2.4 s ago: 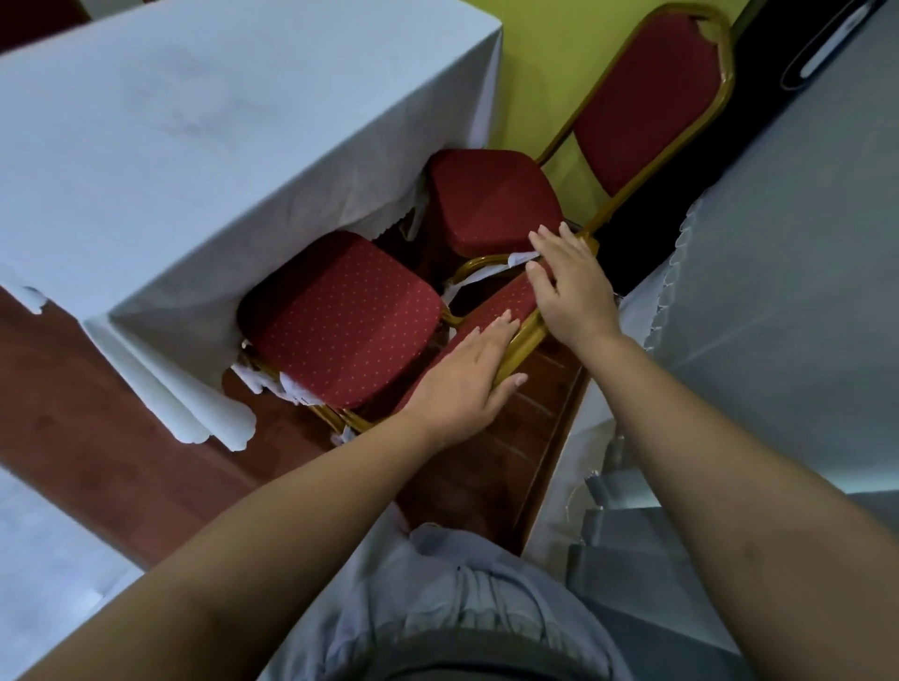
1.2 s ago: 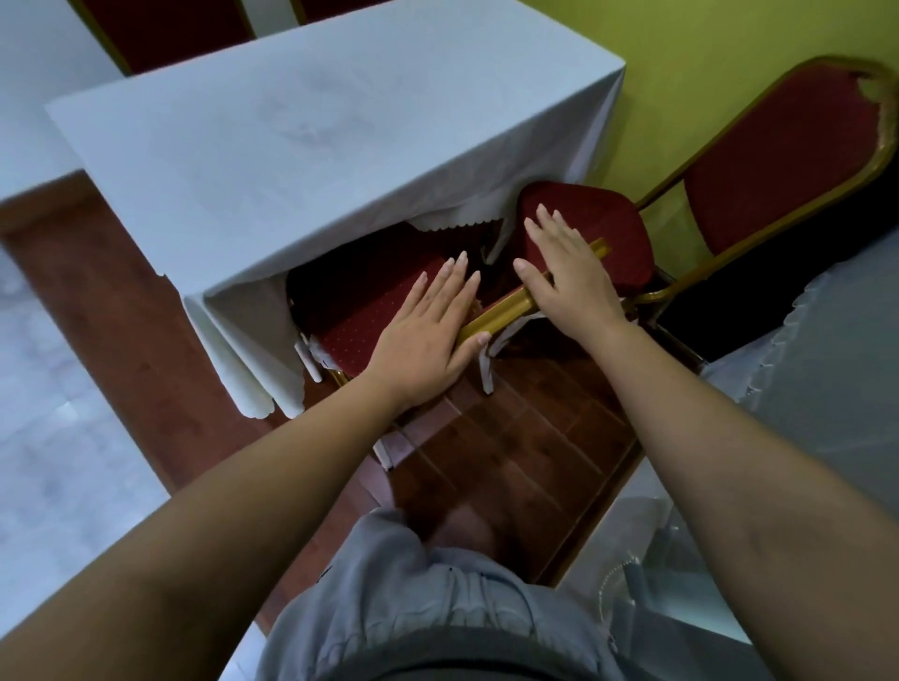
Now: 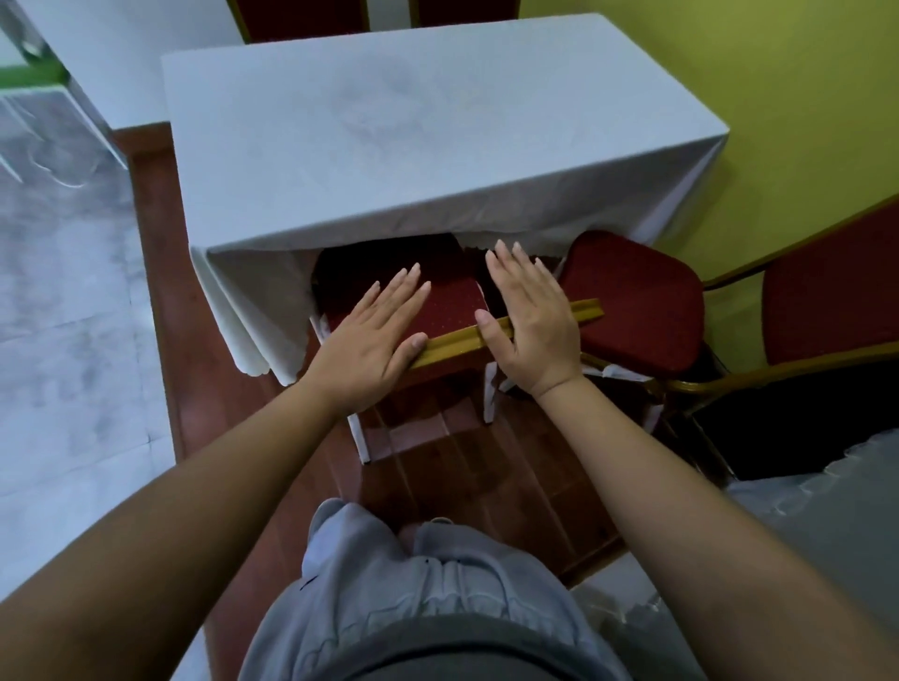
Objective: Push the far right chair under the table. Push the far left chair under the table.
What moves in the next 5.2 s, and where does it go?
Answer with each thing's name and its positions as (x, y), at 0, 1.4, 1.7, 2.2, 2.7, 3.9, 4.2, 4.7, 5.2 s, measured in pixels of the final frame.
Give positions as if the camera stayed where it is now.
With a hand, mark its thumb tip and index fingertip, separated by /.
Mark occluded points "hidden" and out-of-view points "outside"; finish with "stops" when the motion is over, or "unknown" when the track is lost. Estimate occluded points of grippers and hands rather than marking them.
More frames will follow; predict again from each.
red padded chair with gold frame: (452, 334) (437, 293) (439, 299) (435, 289) (440, 290) (384, 319) stops
left hand: (425, 330)/(425, 281) (397, 267)/(385, 233) (396, 268)/(383, 232) (393, 255)/(381, 222) (394, 253)/(384, 219) (629, 283)/(628, 240) (681, 270)/(683, 234) (755, 212)/(750, 185) (816, 231)/(805, 201)
right hand: (480, 300)/(494, 252) (483, 239)/(484, 212) (486, 229)/(487, 204) (486, 218)/(483, 195) (487, 224)/(492, 197) (688, 303)/(714, 275) (747, 295)/(780, 273) (829, 231)/(867, 214) outside

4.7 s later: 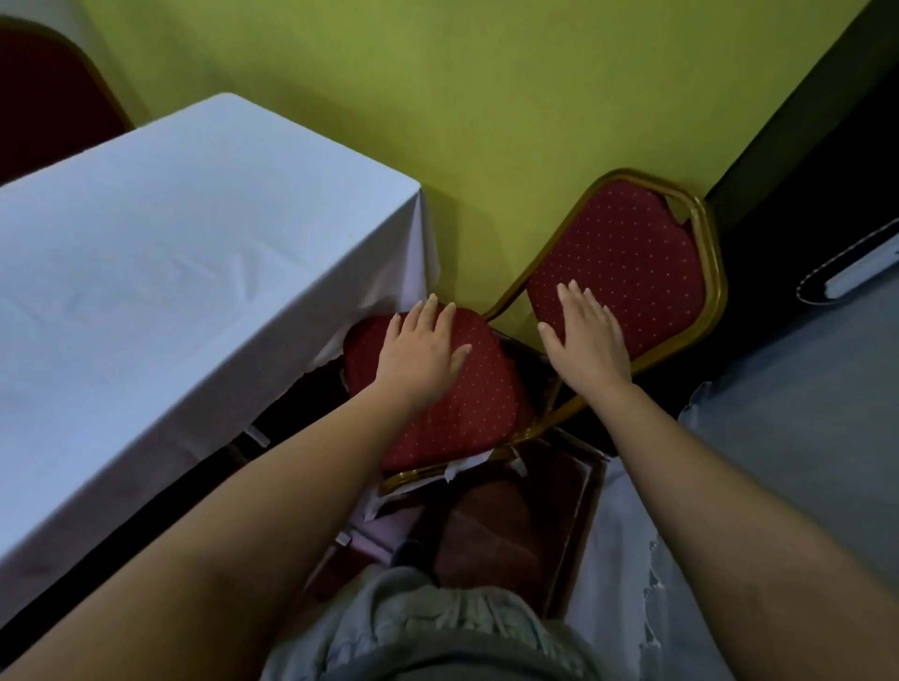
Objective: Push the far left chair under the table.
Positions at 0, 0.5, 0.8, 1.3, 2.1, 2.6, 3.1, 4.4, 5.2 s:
red padded chair with gold frame: (520, 358) (520, 358) (520, 358) (537, 340) (531, 342) (480, 354) (450, 365) (425, 364) (429, 396)
left hand: (467, 339)/(448, 300) (536, 312)/(511, 275) (591, 290)/(559, 258) (706, 290)/(654, 254) (715, 307)/(656, 251) (660, 339)/(619, 275) (600, 385)/(575, 317) (523, 383)/(492, 346) (536, 428)/(474, 396)
right hand: (545, 321)/(566, 283) (621, 262)/(639, 226) (653, 213)/(667, 178) (656, 189)/(661, 164) (645, 191)/(642, 170) (610, 213)/(603, 190) (582, 255)/(564, 226) (524, 314)/(495, 277) (548, 318)/(515, 306)

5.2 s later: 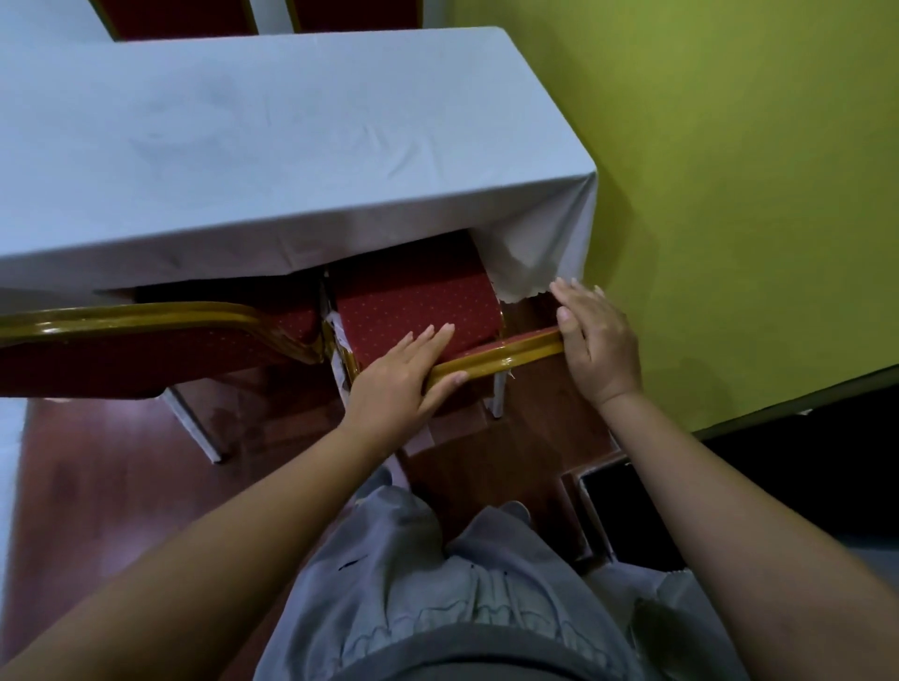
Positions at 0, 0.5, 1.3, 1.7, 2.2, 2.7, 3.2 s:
red padded chair with gold frame: (471, 351) (480, 346) (443, 338) (439, 311) (439, 283) (436, 278) (422, 282)
left hand: (466, 373)/(449, 322) (482, 355)/(468, 325) (394, 307)/(383, 271) (384, 276)/(376, 244) (385, 242)/(382, 216) (391, 239)/(388, 216) (392, 205)/(377, 170)
right hand: (566, 306)/(554, 285) (596, 291)/(583, 266) (512, 290)/(515, 254) (501, 258)/(507, 224) (499, 220)/(508, 192) (498, 218)/(508, 192) (476, 180)/(493, 155)

